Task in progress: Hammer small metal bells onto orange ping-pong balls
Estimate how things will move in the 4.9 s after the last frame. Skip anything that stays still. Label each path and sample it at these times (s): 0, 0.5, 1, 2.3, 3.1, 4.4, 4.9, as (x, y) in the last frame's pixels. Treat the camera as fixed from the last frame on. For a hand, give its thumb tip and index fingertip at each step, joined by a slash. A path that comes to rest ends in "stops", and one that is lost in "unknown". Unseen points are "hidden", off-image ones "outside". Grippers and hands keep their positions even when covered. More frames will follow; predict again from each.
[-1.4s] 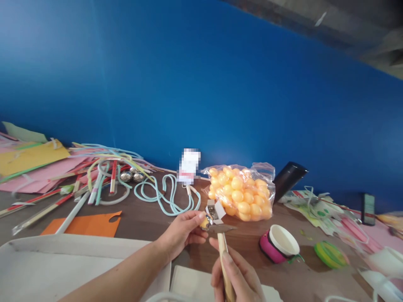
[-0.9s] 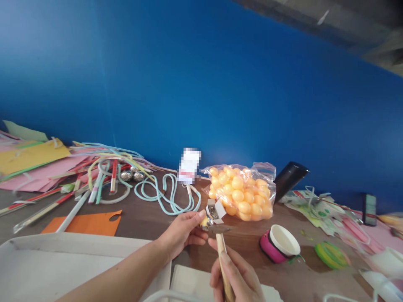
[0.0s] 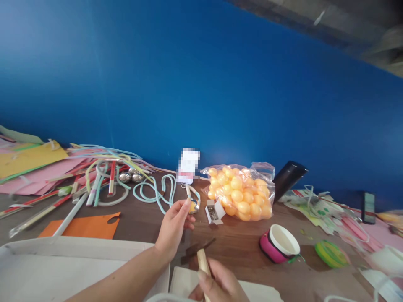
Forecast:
small hammer with wooden handle: (204, 253) (196, 255) (206, 271) stops
orange ping-pong ball with silver metal studs: (193, 206) (194, 207) (195, 209) (218, 239) (227, 240) (225, 245) hidden
left hand: (190, 202)/(192, 205) (191, 203)/(193, 208) (194, 204)/(196, 208) (217, 232)/(220, 226) (211, 209)/(212, 212) (216, 213)/(215, 216) (213, 232)/(209, 237)

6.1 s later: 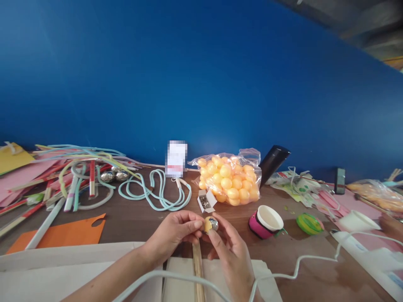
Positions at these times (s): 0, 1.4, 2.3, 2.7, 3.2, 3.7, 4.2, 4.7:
right hand: (213, 230)/(214, 215) (213, 229)/(213, 213) (209, 234)/(213, 214) (208, 234)/(212, 214) (208, 237)/(212, 217) stops

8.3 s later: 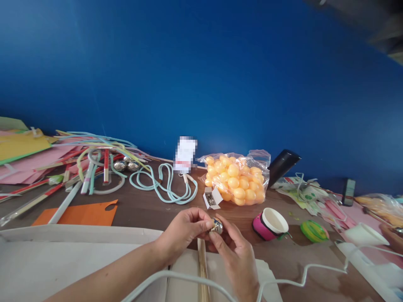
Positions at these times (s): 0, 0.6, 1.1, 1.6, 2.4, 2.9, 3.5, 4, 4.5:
small hammer with wooden handle: (202, 255) (202, 255) (202, 255) (202, 255) (202, 255) (209, 240) (220, 219) (219, 217) (218, 221)
orange ping-pong ball with silver metal studs: (216, 227) (215, 228) (213, 225) (212, 226) (203, 201) (194, 197) (198, 204) stops
left hand: (214, 222)/(209, 226) (214, 222)/(208, 225) (208, 210)/(205, 221) (214, 219)/(219, 227) (200, 198)/(205, 196) (190, 194)/(193, 195) (197, 200)/(197, 200) (201, 203)/(204, 199) (200, 202)/(203, 201)
right hand: (214, 231)/(216, 217) (214, 233)/(215, 218) (214, 230)/(215, 213) (212, 231)/(212, 219) (204, 235)/(211, 218) unknown

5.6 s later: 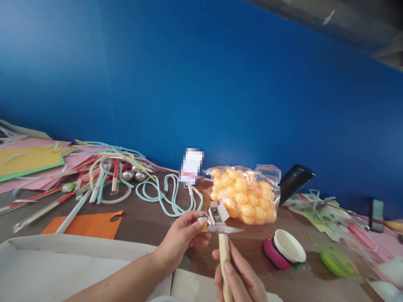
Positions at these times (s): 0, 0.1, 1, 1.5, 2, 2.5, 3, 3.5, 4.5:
small hammer with wooden handle: (224, 248) (222, 249) (228, 248) (226, 248) (226, 249) (224, 249) (222, 250) (226, 248) (204, 259)
left hand: (204, 219)/(207, 216) (205, 219)/(206, 216) (206, 220)/(207, 216) (206, 219)/(207, 216) (206, 219)/(206, 216) (206, 219)/(206, 216) (206, 219)/(206, 216) (207, 220)/(205, 216) (199, 213)/(199, 211)
right hand: (224, 257)/(220, 241) (224, 258)/(220, 241) (225, 255)/(223, 240) (224, 255)/(222, 240) (224, 256)/(223, 241) (223, 256)/(222, 241) (221, 257)/(219, 242) (224, 255)/(222, 241) (203, 276)/(203, 249)

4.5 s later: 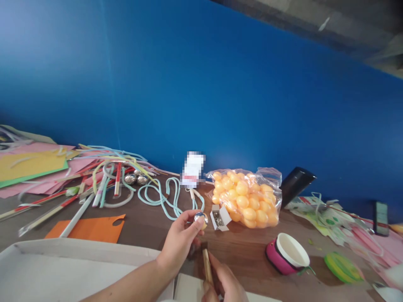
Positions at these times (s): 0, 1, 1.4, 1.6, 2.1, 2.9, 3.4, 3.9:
small hammer with wooden handle: (207, 263) (213, 264) (213, 264) (213, 264) (208, 264) (211, 273) stops
orange ping-pong ball with silver metal studs: (201, 221) (201, 222) (202, 222) (203, 222) (204, 225) (221, 246) (223, 247) (231, 249)
left hand: (202, 216)/(202, 214) (203, 217)/(203, 216) (205, 219)/(204, 217) (205, 219)/(204, 217) (207, 221)/(206, 217) (222, 252)/(224, 239) (223, 246)/(223, 236) (214, 213)/(216, 216)
right hand: (206, 281)/(206, 253) (218, 275)/(217, 251) (219, 281)/(215, 255) (217, 277)/(214, 252) (212, 264)/(213, 248) (226, 254)/(224, 237) (227, 251)/(221, 238) (236, 250)/(228, 240)

